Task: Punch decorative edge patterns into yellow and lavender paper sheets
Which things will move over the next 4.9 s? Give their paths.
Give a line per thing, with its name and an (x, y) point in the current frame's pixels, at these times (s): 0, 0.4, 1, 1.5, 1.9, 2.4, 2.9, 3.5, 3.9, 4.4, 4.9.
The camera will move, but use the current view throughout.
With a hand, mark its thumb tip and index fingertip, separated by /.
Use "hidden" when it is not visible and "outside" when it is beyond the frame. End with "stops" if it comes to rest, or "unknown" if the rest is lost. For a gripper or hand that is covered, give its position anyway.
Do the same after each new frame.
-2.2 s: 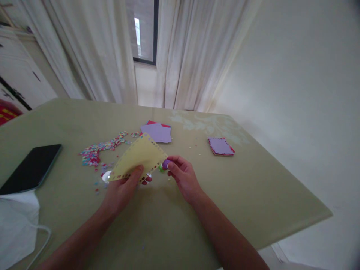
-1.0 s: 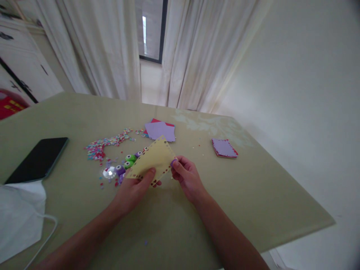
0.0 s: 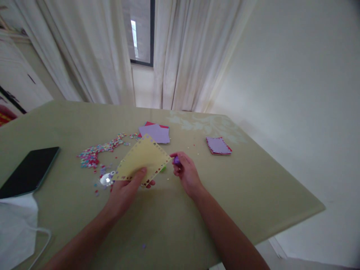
yellow paper sheet: (143, 159) (149, 160) (161, 174) (164, 179) (158, 174) (157, 179) (156, 180) (154, 180) (155, 181) (156, 180) (152, 185)
purple craft punch: (177, 160) (183, 164) (181, 163) (175, 169) (178, 171) (178, 172) (177, 172) (178, 173) (178, 172) (179, 172) (175, 179)
left hand: (150, 169)/(150, 171) (148, 164)/(147, 168) (159, 176)/(161, 168) (166, 180)/(165, 169) (160, 176)/(160, 167) (155, 168)/(152, 169) (153, 168)/(153, 167) (153, 166)/(152, 165) (153, 166)/(153, 165) (153, 166)/(153, 165) (158, 172)/(158, 165)
right hand: (178, 153)/(172, 157) (168, 162)/(171, 166) (171, 161)/(172, 163) (164, 165)/(159, 161) (160, 171)/(164, 172) (161, 169)/(161, 173) (161, 169)/(165, 175) (160, 170)/(166, 177) (161, 169)/(164, 175) (162, 168)/(165, 175) (155, 177)/(157, 183)

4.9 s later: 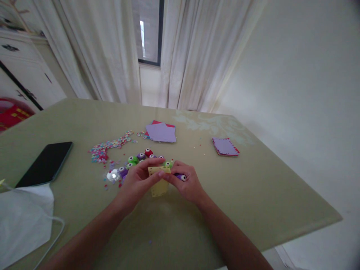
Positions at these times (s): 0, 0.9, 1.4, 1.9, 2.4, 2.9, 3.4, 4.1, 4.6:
yellow paper sheet: (159, 183) (143, 168) (149, 179) (153, 181) (154, 183) (155, 182) (159, 184) stops
purple craft punch: (182, 178) (182, 171) (177, 160) (171, 170) (172, 170) stops
left hand: (166, 171)/(165, 163) (133, 148)/(132, 151) (158, 163)/(155, 158) (164, 168)/(159, 166) (164, 170)/(159, 166) (160, 166)/(162, 167) (162, 169)/(164, 168) (163, 170)/(164, 169) (164, 171)/(165, 170)
right hand: (162, 175)/(164, 181) (169, 164)/(165, 164) (171, 164)/(172, 156) (161, 183)/(165, 170) (161, 182)/(165, 169) (161, 181)/(166, 171) (163, 177)/(166, 170) (160, 182)/(164, 175) (161, 178)/(166, 175)

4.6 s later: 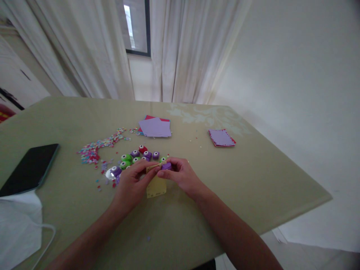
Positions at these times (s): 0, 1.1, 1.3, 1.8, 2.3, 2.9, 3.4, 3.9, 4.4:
yellow paper sheet: (156, 183) (152, 183) (152, 183) (154, 172) (153, 171) (153, 170) (156, 173) (158, 175) (160, 176)
purple craft punch: (166, 167) (187, 154) stops
green craft punch: (163, 160) (163, 160) (165, 158) (172, 155) (166, 161) (165, 163) stops
left hand: (159, 167)/(161, 166) (156, 162)/(153, 155) (160, 164)/(150, 151) (157, 162)/(150, 150) (155, 162)/(152, 159) (155, 163)/(151, 159) (159, 165)/(155, 162) (161, 166)/(157, 164) (163, 168)/(157, 166)
right hand: (156, 175)/(161, 172) (177, 151)/(180, 145) (162, 166)/(160, 158) (167, 159)/(169, 152) (161, 167)/(161, 158) (160, 170)/(163, 162) (158, 171)/(161, 161) (157, 173)/(158, 162) (157, 173)/(157, 164)

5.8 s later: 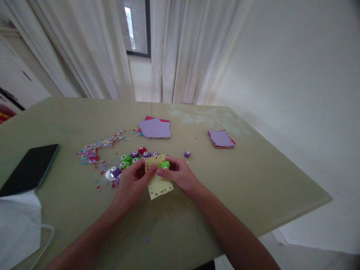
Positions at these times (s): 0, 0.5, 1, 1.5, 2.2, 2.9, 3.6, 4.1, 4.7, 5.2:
yellow paper sheet: (159, 178) (158, 177) (156, 177) (157, 178) (156, 177) (151, 174) (152, 175) (153, 177) (155, 170) (138, 158)
green craft punch: (165, 165) (166, 165) (165, 165) (166, 165) (163, 165) (161, 166) (162, 167) (161, 167) (169, 157) (177, 156)
left hand: (160, 166)/(158, 163) (160, 166)/(159, 163) (159, 165)/(159, 162) (161, 166)/(159, 162) (161, 166)/(158, 161) (166, 172)/(162, 165) (165, 171)/(161, 164) (165, 172)/(161, 165) (158, 163)/(157, 161) (142, 154)/(141, 152)
right hand: (155, 174)/(154, 163) (157, 170)/(155, 164) (157, 171)/(158, 163) (157, 171)/(158, 163) (156, 172)/(157, 163) (155, 174)/(156, 164) (154, 175)/(157, 166) (154, 173)/(157, 169) (164, 160)/(167, 155) (175, 158)/(173, 154)

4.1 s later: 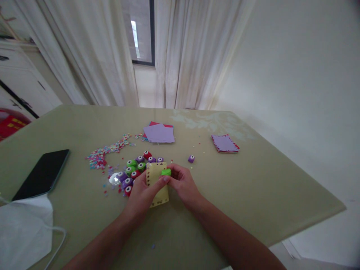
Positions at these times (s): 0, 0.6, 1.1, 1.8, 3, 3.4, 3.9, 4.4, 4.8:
yellow paper sheet: (157, 182) (160, 175) (143, 163) (146, 162) (153, 168) (157, 168) (156, 168) (159, 171) (160, 171)
green craft punch: (166, 173) (173, 163) (181, 160) hidden (183, 161) stops
purple craft punch: (160, 160) (160, 160) (160, 160) (167, 168) (173, 168) (172, 167) (171, 170) stops
left hand: (169, 177)/(165, 170) (163, 168)/(161, 166) (148, 159)/(147, 157) (148, 161)/(145, 156) (156, 165)/(151, 161) (158, 168)/(154, 163) (157, 167)/(154, 163) (160, 169)/(159, 167) (163, 169)/(161, 166)
right hand: (159, 178)/(162, 174) (169, 165)/(172, 160) (179, 163)/(176, 158) (165, 172)/(163, 160) (170, 163)/(167, 165) (163, 174)/(164, 166) (162, 178)/(163, 168) (162, 178)/(167, 166) (162, 180)/(167, 162)

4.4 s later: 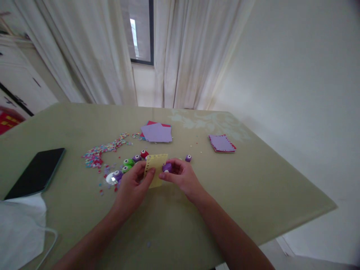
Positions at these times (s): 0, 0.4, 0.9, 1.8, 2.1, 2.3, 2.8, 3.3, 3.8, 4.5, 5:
purple craft punch: (167, 168) (165, 169) (167, 167) (168, 168) (168, 168) (168, 169) (168, 168) (168, 168) (169, 168) (166, 170) (176, 160)
left hand: (156, 169)/(156, 166) (159, 168)/(158, 165) (161, 170)/(158, 165) (163, 173)/(160, 165) (163, 173)/(160, 164) (162, 173)/(160, 165) (161, 172)/(159, 165) (162, 172)/(160, 166) (162, 170)/(161, 165) (164, 175)/(164, 168) (157, 166)/(157, 164)
right hand: (158, 177)/(164, 165) (158, 179)/(164, 162) (158, 174)/(163, 164) (158, 173)/(160, 166) (159, 172)/(160, 165) (159, 172)/(159, 165) (159, 172)/(160, 165) (158, 173)/(159, 165) (158, 173)/(159, 165) (157, 174)/(159, 168) (170, 159)/(172, 159)

